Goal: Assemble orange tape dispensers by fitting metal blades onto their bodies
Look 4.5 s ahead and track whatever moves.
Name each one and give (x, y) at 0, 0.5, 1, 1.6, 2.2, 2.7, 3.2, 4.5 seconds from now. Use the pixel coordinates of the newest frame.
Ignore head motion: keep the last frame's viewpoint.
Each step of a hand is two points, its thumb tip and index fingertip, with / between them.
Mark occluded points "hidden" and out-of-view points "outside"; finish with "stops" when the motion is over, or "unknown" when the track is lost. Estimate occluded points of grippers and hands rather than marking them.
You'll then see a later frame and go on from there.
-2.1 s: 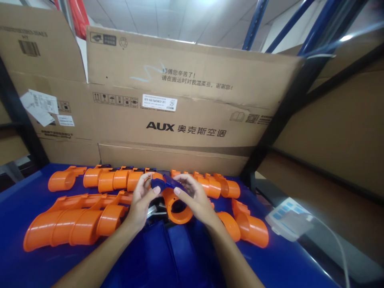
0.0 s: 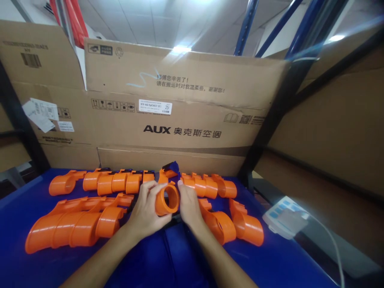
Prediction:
orange tape dispenser body: (167, 195) (119, 169) (77, 169) (75, 178) (75, 183) stops
orange tape dispenser body: (64, 183) (64, 183) hidden hidden (61, 179) (61, 177) (116, 168) (159, 208)
blue plastic cover: (173, 170) (136, 159) (90, 161) hidden hidden hidden hidden hidden
left hand: (165, 207)/(166, 182) (115, 182)/(121, 158) (74, 176)/(82, 158) (72, 185)/(83, 166) (67, 180)/(69, 166) (68, 179)/(67, 171) (117, 177)/(113, 159) (161, 181)/(161, 175)
right hand: (180, 179)/(177, 195) (186, 178)/(173, 191) (183, 179)/(176, 200) (181, 179)/(174, 199) (181, 180)/(176, 201) (180, 179)/(172, 195) (178, 178)/(172, 179) (182, 186)/(179, 192)

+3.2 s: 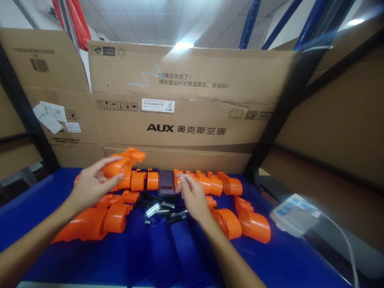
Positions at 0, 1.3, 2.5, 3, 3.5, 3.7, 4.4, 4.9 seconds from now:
orange tape dispenser body: (121, 166) (164, 205) (161, 209) (161, 208) (163, 210) (163, 208) (151, 200) (154, 203)
silver metal blade: hidden hidden (180, 174) (179, 175) (177, 175) (175, 172) (158, 168) (161, 170)
left hand: (123, 175)/(119, 158) (165, 179)/(165, 173) (159, 181)/(157, 173) (158, 180)/(157, 173) (162, 181)/(159, 171) (161, 181)/(157, 170) (152, 173)/(152, 167) (154, 175)/(153, 169)
right hand: (181, 176)/(176, 177) (186, 183)/(183, 189) (184, 175)/(185, 171) (184, 177)/(184, 173) (183, 176)/(184, 171) (182, 178)/(180, 172) (175, 205)/(172, 203) (178, 225)/(172, 222)

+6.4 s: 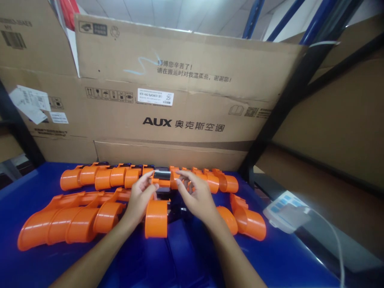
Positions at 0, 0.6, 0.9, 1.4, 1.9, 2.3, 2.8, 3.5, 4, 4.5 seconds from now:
small blue end cap: hidden hidden hidden hidden (180, 180) (180, 179) (176, 181) (174, 182) (174, 183) (172, 179)
right hand: (178, 181)/(175, 174) (182, 200)/(186, 195) (182, 201)/(185, 195) (180, 198)/(178, 194) (177, 181)/(176, 173) (179, 178)/(173, 173) (172, 182)/(179, 185) (173, 186)/(177, 191) (173, 186)/(179, 193) (178, 182)/(180, 184)

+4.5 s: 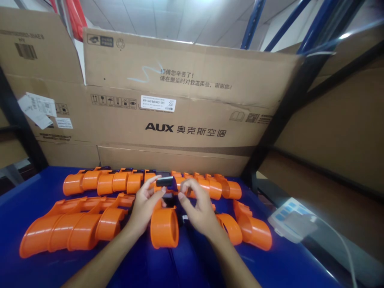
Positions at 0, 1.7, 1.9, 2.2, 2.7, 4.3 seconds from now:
orange tape dispenser body: (164, 219) (153, 214) (154, 215) (154, 217) (154, 219) (164, 215)
blue plastic cover: hidden hidden hidden (162, 217) (171, 206) (175, 185)
small blue end cap: (175, 185) (144, 177) (144, 178) (145, 179) (144, 180) (155, 182)
left hand: (167, 188)/(162, 176) (142, 175)/(156, 173) (143, 175)/(156, 172) (144, 177)/(158, 174) (144, 176)/(159, 175) (154, 181)/(159, 176)

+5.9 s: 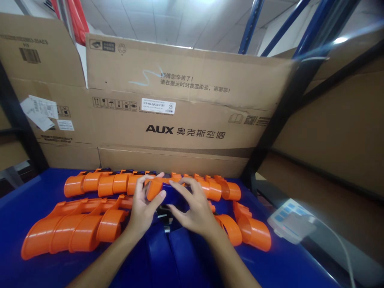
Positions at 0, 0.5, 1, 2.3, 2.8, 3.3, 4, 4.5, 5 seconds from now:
orange tape dispenser body: (160, 192) (160, 192) (159, 187) hidden (55, 187) stops
orange tape dispenser body: (112, 222) (112, 222) (112, 222) (112, 222) (112, 222) (114, 223) (142, 223) (171, 214) (147, 206)
right hand: (172, 202)/(170, 180) (172, 202)/(170, 179) (169, 200)/(173, 177) (192, 178)/(175, 188) (192, 183)/(176, 191) (190, 184)/(175, 191) (174, 188)/(169, 183) (186, 179)/(178, 181) (168, 209)/(165, 208)

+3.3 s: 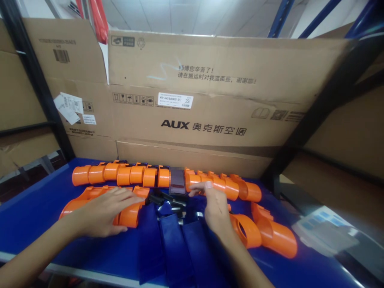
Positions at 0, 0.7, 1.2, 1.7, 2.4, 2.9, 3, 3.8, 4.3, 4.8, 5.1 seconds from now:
orange tape dispenser body: (132, 210) (160, 213) (187, 209) (163, 198) (163, 202) (172, 210) (172, 211) (174, 213) (176, 211) (170, 206) (169, 205)
silver metal blade: hidden hidden hidden hidden hidden (194, 179) (195, 179) (193, 175) (185, 172) (175, 168) (173, 168)
left hand: (124, 227)/(142, 200) (148, 229)/(173, 208) (183, 198)/(183, 171) (162, 175)/(161, 166) (164, 177)/(161, 166) (173, 183)/(168, 170) (174, 183)/(170, 171) (172, 181)/(168, 172) (173, 187)/(169, 173) (168, 180)/(164, 169) (166, 179)/(162, 169)
right hand: (208, 181)/(190, 187) (190, 183)/(184, 178) (202, 176)/(194, 177) (183, 203)/(179, 202) (185, 202)/(184, 203) (202, 179)/(202, 173) (202, 179)/(202, 173) (200, 179)/(201, 175) (194, 183)/(191, 174) (186, 194)/(184, 192) (184, 208)/(183, 205)

